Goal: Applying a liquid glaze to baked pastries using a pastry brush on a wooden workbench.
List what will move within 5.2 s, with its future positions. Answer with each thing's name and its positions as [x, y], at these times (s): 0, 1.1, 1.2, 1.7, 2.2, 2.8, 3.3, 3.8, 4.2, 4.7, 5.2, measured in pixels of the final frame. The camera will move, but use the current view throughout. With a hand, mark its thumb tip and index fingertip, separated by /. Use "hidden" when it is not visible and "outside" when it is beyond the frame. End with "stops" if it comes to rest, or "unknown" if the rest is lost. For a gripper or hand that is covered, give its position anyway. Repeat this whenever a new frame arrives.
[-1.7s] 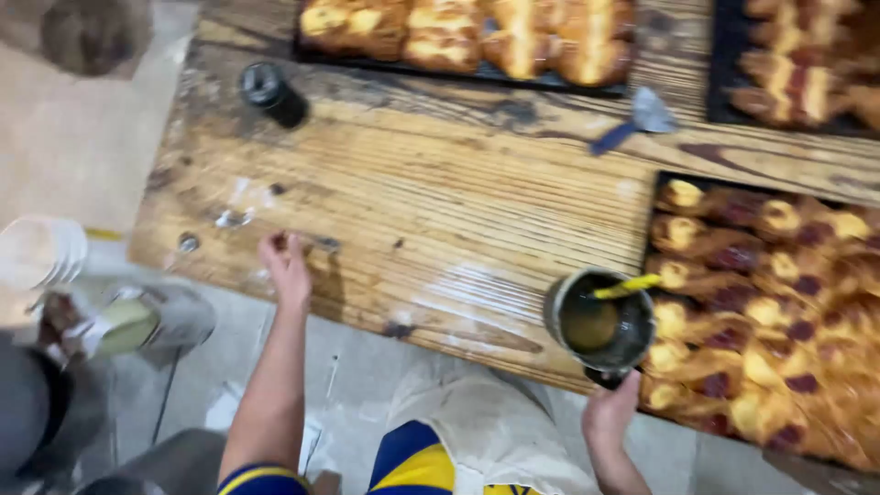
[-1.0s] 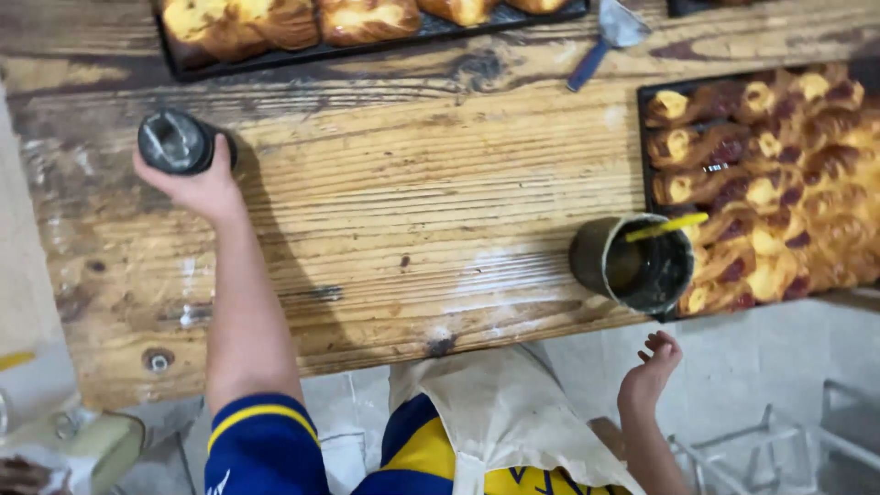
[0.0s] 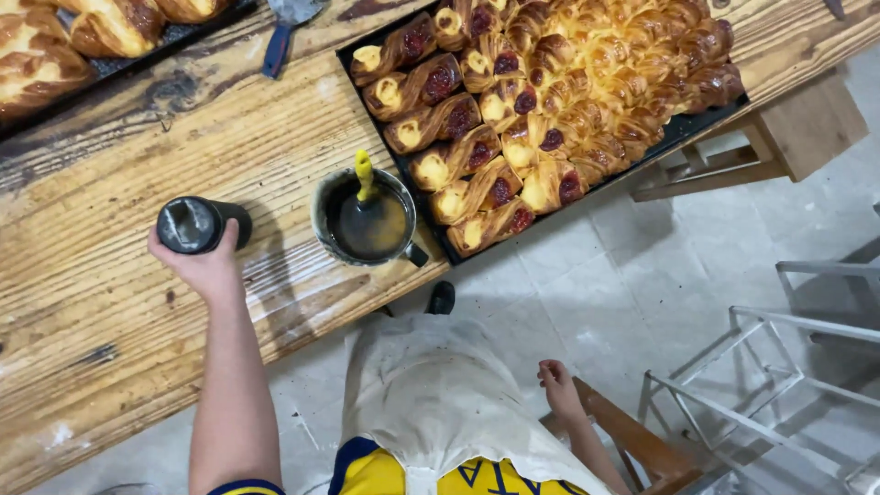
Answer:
metal glaze mug with black handle: [366, 217] [366, 217] [366, 217] [366, 214] [364, 217] [379, 209] [404, 243] [404, 235] [397, 223] [381, 213] [390, 217]
yellow pastry brush with blue bristles: [364, 182] [364, 182] [352, 188] [372, 185] [384, 181] [468, 115] [487, 102] [440, 42] [455, 86] [452, 75] [474, 134]
left hand: [232, 221]/[159, 224] [425, 285]/[403, 267] [437, 276]/[406, 259] [413, 267]/[404, 251] [364, 276]/[385, 289] [364, 264]/[374, 287] [382, 309]/[393, 332] [384, 299]/[401, 325] [379, 286]/[396, 312] [367, 277]/[385, 304] [375, 283]/[389, 304]
right hand: [544, 364]/[540, 365] [366, 192]/[344, 144] [345, 194]/[334, 173] [368, 175]/[361, 171] [390, 166]/[382, 163] [507, 70]/[487, 80] [497, 66]/[492, 74] [437, 16]/[442, 16] [453, 64]/[457, 77] [448, 60]/[451, 69] [491, 131]/[484, 133]

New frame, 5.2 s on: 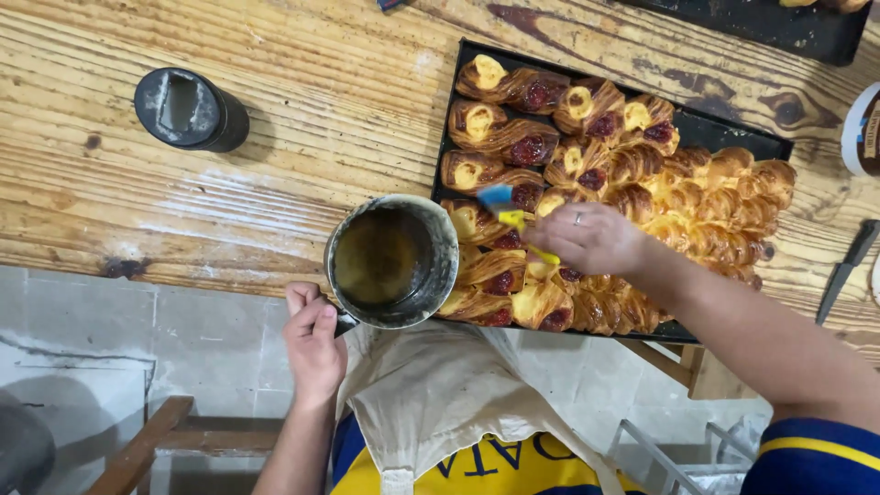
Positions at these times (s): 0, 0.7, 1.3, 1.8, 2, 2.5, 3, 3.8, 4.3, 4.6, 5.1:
metal glaze mug with black handle: [390, 261] [419, 292] [414, 305] [395, 302] [390, 301] [380, 304] [378, 309] [350, 292] [349, 298] [352, 297] [373, 288]
yellow pastry brush with blue bristles: [517, 223] [473, 301] [557, 322] [537, 341] [558, 347] [509, 341] [436, 340] [509, 327] [495, 290] [515, 300] [461, 334]
left hand: [329, 307]/[326, 332] [356, 333]/[347, 357] [343, 339]/[331, 362] [320, 332]/[307, 356] [313, 331]/[300, 356] [305, 339]/[293, 362] [306, 342]/[291, 365] [273, 328]/[268, 352] [270, 332]/[271, 354] [274, 331]/[278, 353] [302, 316]/[304, 339]
right hand: [536, 243]/[528, 240] [489, 299]/[486, 288] [622, 334]/[603, 323] [579, 355]/[567, 345] [595, 364]/[584, 353] [549, 350]/[535, 341] [463, 343]/[458, 330] [553, 331]/[537, 327] [536, 295]/[524, 290] [556, 304]/[544, 298] [512, 347]/[491, 329]

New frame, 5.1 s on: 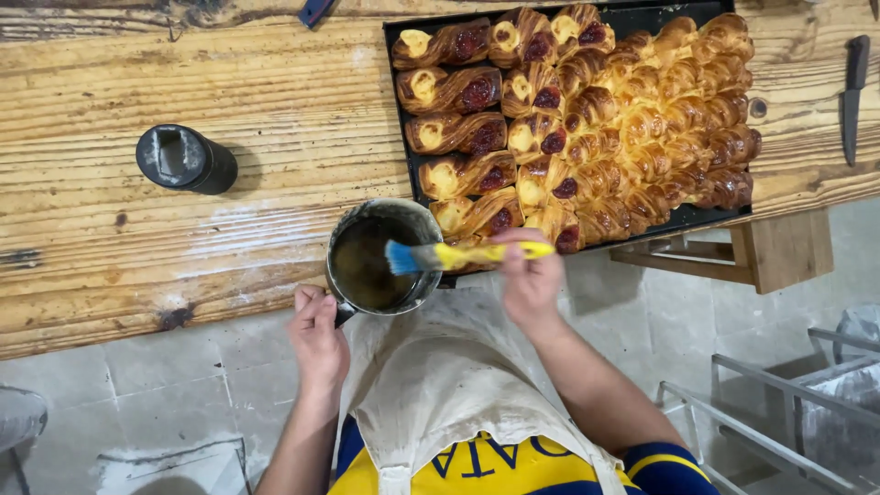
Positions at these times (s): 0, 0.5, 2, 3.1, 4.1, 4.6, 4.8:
metal glaze mug with black handle: [384, 256] [386, 235] [364, 213] [385, 208] [379, 190] [363, 193] [361, 191]
yellow pastry brush with blue bristles: [466, 254] [509, 177] [536, 160] [466, 209] [488, 61] [451, 52] [481, 66]
left hand: [330, 299]/[338, 319] [332, 277]/[341, 300] [307, 249]/[314, 266] [325, 234]/[331, 247] [337, 242]/[344, 263] [317, 243]/[329, 264] [315, 240]/[325, 259]
right hand: [514, 245]/[493, 242] [567, 163]/[546, 167] [582, 157]/[565, 156] [473, 194]/[474, 187] [530, 34]/[519, 44] [478, 23]/[477, 34] [508, 41]/[506, 51]

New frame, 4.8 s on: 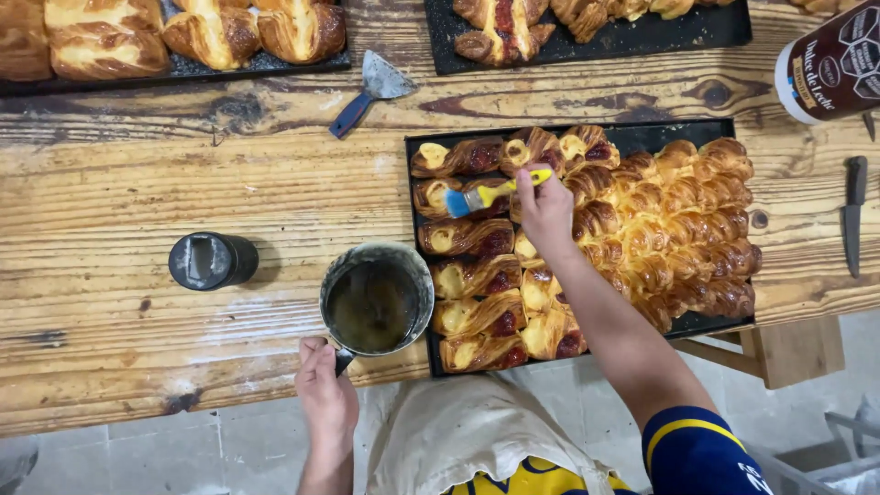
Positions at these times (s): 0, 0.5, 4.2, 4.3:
metal glaze mug with black handle: [375, 298] [365, 293] [336, 290] [336, 290]
yellow pastry brush with blue bristles: [496, 191] [497, 141] [371, 296] [371, 296]
right hand: [522, 174]/[520, 179] [523, 123]/[517, 133] outside outside

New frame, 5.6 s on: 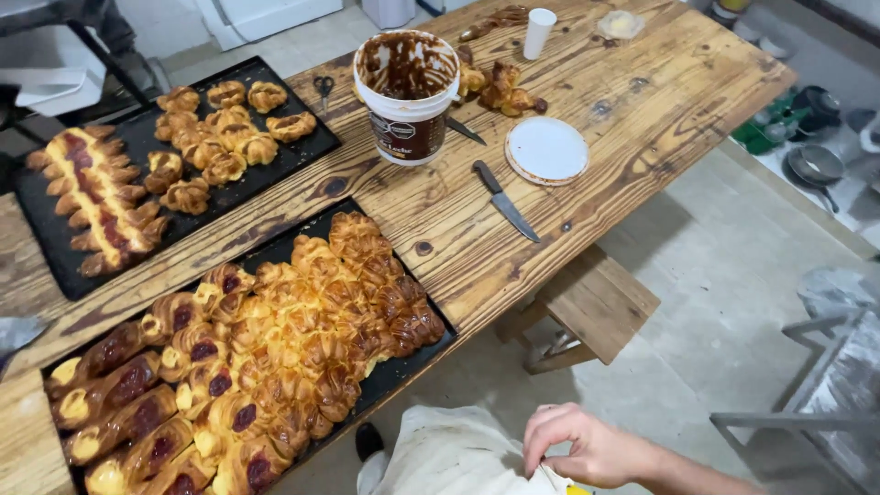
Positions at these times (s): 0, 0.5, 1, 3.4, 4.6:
right hand: [547, 459]/[530, 475] [507, 460]/[515, 480] outside outside outside

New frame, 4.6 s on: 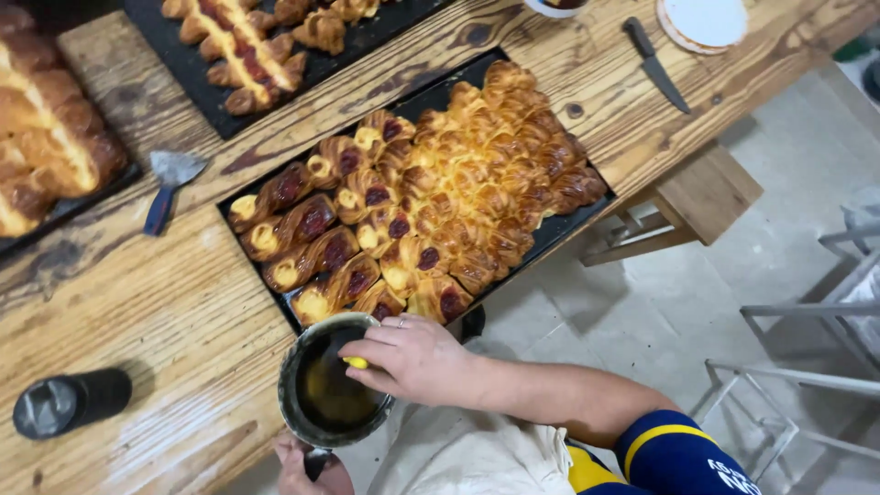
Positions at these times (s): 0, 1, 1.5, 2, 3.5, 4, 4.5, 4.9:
metal glaze mug with black handle: [337, 381] hidden hidden [409, 317] hidden [350, 277] [313, 319] [293, 326]
yellow pastry brush with blue bristles: [353, 363] [447, 298] [477, 275] [454, 275] [394, 241] [440, 200] [351, 124] [339, 156]
right hand: [347, 370]/[345, 351] [474, 298]/[462, 280] [508, 263]/[500, 257] [488, 244]/[471, 246] [425, 201]/[415, 207] [480, 162]/[466, 174] [363, 90]/[369, 110] [337, 159]/[338, 156]

